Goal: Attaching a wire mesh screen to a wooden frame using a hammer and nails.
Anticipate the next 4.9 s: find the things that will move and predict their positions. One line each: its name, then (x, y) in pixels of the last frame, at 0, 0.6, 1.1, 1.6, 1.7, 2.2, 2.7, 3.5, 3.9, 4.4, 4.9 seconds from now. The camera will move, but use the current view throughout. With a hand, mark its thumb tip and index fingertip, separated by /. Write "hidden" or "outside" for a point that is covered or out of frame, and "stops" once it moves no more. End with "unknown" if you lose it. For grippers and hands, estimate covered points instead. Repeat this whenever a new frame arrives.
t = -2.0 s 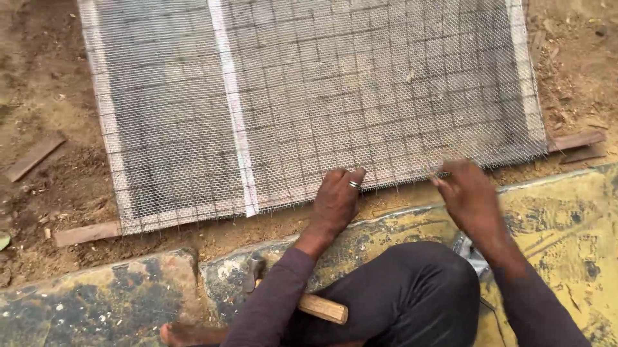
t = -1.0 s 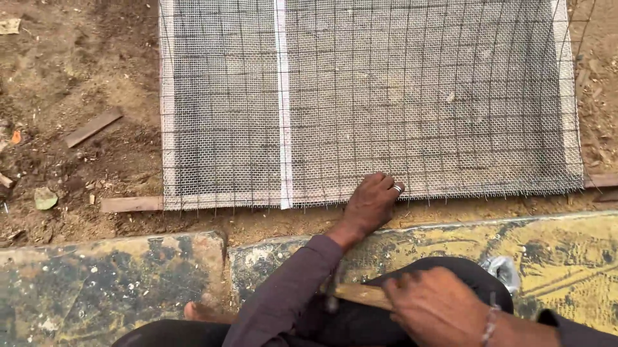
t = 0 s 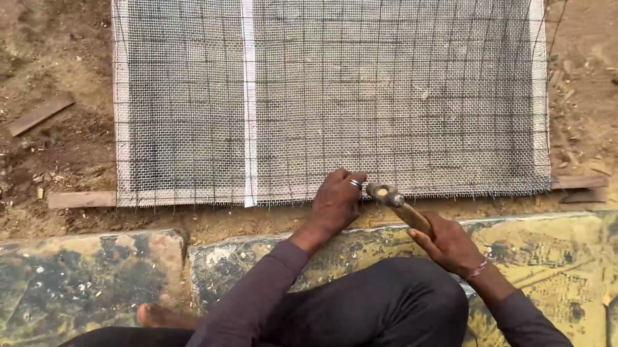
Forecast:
wooden-handled ball-peen hammer: (406, 212) (400, 210) (406, 211) (427, 213) (430, 214) (432, 213) (428, 213) (410, 200) (398, 194) (419, 190) (439, 201)
left hand: (349, 192)/(363, 177) (354, 192)/(361, 179) (352, 191)/(361, 178) (350, 188)/(367, 167) (342, 189)/(358, 167) (340, 188)/(341, 177) (340, 192)/(333, 185) (343, 184)/(336, 172) stops
right hand: (412, 232)/(417, 216) (407, 231)/(412, 215) (413, 231)/(420, 220) (431, 235)/(440, 229) (434, 238)/(442, 232) (435, 236)/(442, 228) (431, 236)/(440, 229) (414, 221)/(424, 209) (408, 214)/(422, 211) (423, 212)/(428, 203) (431, 219)/(435, 208)

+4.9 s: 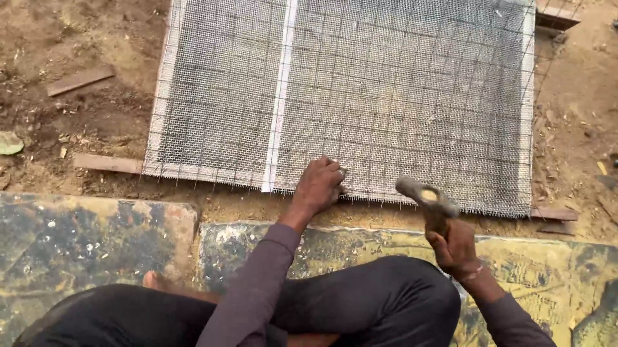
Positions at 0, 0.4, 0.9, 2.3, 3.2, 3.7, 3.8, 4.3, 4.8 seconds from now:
wooden-handled ball-peen hammer: (434, 214) (429, 212) (403, 209) (425, 199) hidden hidden hidden hidden (572, 328)
left hand: (347, 190)/(339, 184) (348, 189)/(343, 179) (350, 190)/(343, 180) (347, 189)/(340, 181) (348, 198)/(339, 174) (361, 195)/(352, 170) (378, 188)/(372, 162) (372, 182)/(372, 170) (493, 238)/(495, 235)
right hand: (425, 230)/(428, 222) (424, 231)/(428, 221) (413, 226)/(420, 211) (422, 226)/(434, 225) unknown

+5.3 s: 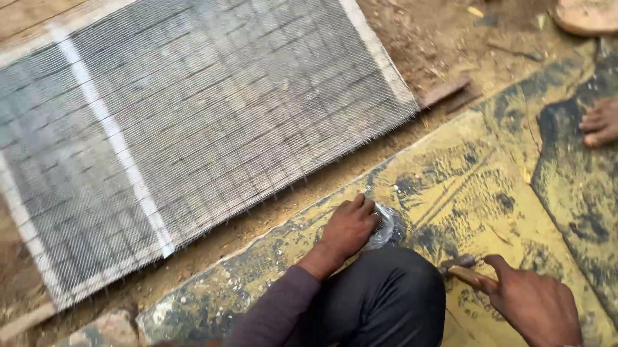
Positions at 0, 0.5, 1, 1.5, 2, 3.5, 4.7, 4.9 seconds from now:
wooden-handled ball-peen hammer: (471, 277) (468, 267) (484, 270) (485, 277) (485, 273) (483, 265) (370, 151) (363, 156)
left hand: (370, 222)/(371, 219) (363, 214)/(363, 206) (350, 208)/(350, 200) (321, 147)/(323, 143) (325, 149)/(328, 145) (327, 147)/(330, 144) (328, 155)/(323, 136) (328, 155)/(324, 142)
right hand: (483, 283)/(495, 265) (480, 268)/(491, 249) (498, 267)/(508, 251) (493, 271)/(500, 245) (490, 268)/(495, 246) (489, 255)/(496, 237) (381, 176)/(387, 179) (375, 178)/(385, 188)

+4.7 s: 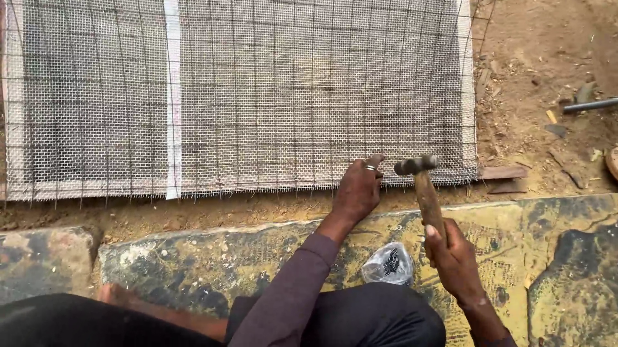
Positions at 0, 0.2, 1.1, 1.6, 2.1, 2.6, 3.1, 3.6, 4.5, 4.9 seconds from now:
wooden-handled ball-peen hammer: (427, 198) (414, 198) (418, 206) (471, 189) (499, 183) (471, 178) (438, 172) (446, 166) (438, 180) (431, 196)
left hand: (377, 179)/(381, 159) (376, 178)/(379, 165) (374, 180)/(377, 166) (358, 178)/(363, 167) (350, 191)/(350, 180) (354, 193)/(353, 182) (357, 193)/(355, 187) (354, 194)/(357, 190) (352, 192)/(356, 186) (358, 195)/(357, 188)
right hand: (430, 227)/(426, 230) (419, 225)/(418, 236) (423, 235)/(416, 237) (452, 223)/(446, 210) (474, 225)/(463, 206) (451, 216)/(445, 212) (437, 206)/(438, 216) (440, 202)/(446, 209) (432, 209)/(434, 217) (435, 224)/(438, 229)

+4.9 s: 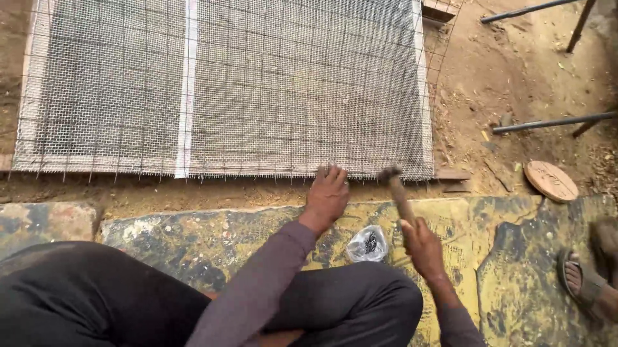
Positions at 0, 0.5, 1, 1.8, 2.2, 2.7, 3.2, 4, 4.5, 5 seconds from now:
wooden-handled ball-peen hammer: (401, 200) (439, 249) (442, 248) (445, 248) (443, 247) (442, 248) (447, 261) (429, 197) (428, 190) (436, 219)
small metal nail: hidden hidden (396, 228) (342, 134) hidden hidden hidden hidden hidden hidden
left hand: (339, 196)/(338, 190) (370, 259)/(368, 257) (397, 231)/(392, 228) (356, 137)/(358, 134) (415, 167)/(419, 166) (403, 170)/(409, 170) (403, 167)/(407, 167) (397, 169)/(410, 150) (398, 166)/(414, 146) (394, 168)/(417, 146)
right hand: (405, 224)/(407, 230) (441, 270)/(457, 267) (446, 269)/(462, 265) (450, 270)/(473, 273) (447, 267)/(465, 269) (447, 270)/(467, 272) (446, 279)/(455, 290) (421, 214)/(411, 225) (428, 213)/(418, 219) (428, 239)/(419, 242)

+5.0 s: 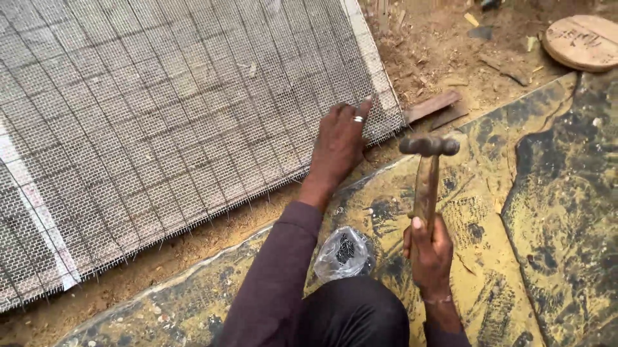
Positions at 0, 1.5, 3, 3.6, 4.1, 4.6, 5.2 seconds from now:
wooden-handled ball-peen hammer: (426, 186) (424, 156) (404, 161) (412, 149) (409, 160) (458, 162) (417, 176)
left hand: (356, 133)/(373, 95) (353, 138)/(361, 139) (365, 156)/(366, 127) (356, 137)/(364, 133) (357, 137)/(366, 132) (360, 138)/(367, 122) (362, 144)/(364, 125)
right hand: (418, 219)/(411, 220) (413, 191)/(412, 189) (412, 189)/(418, 179) (413, 181)/(423, 179) (411, 195)/(423, 176) (439, 203)/(436, 189) (422, 211)/(433, 199)

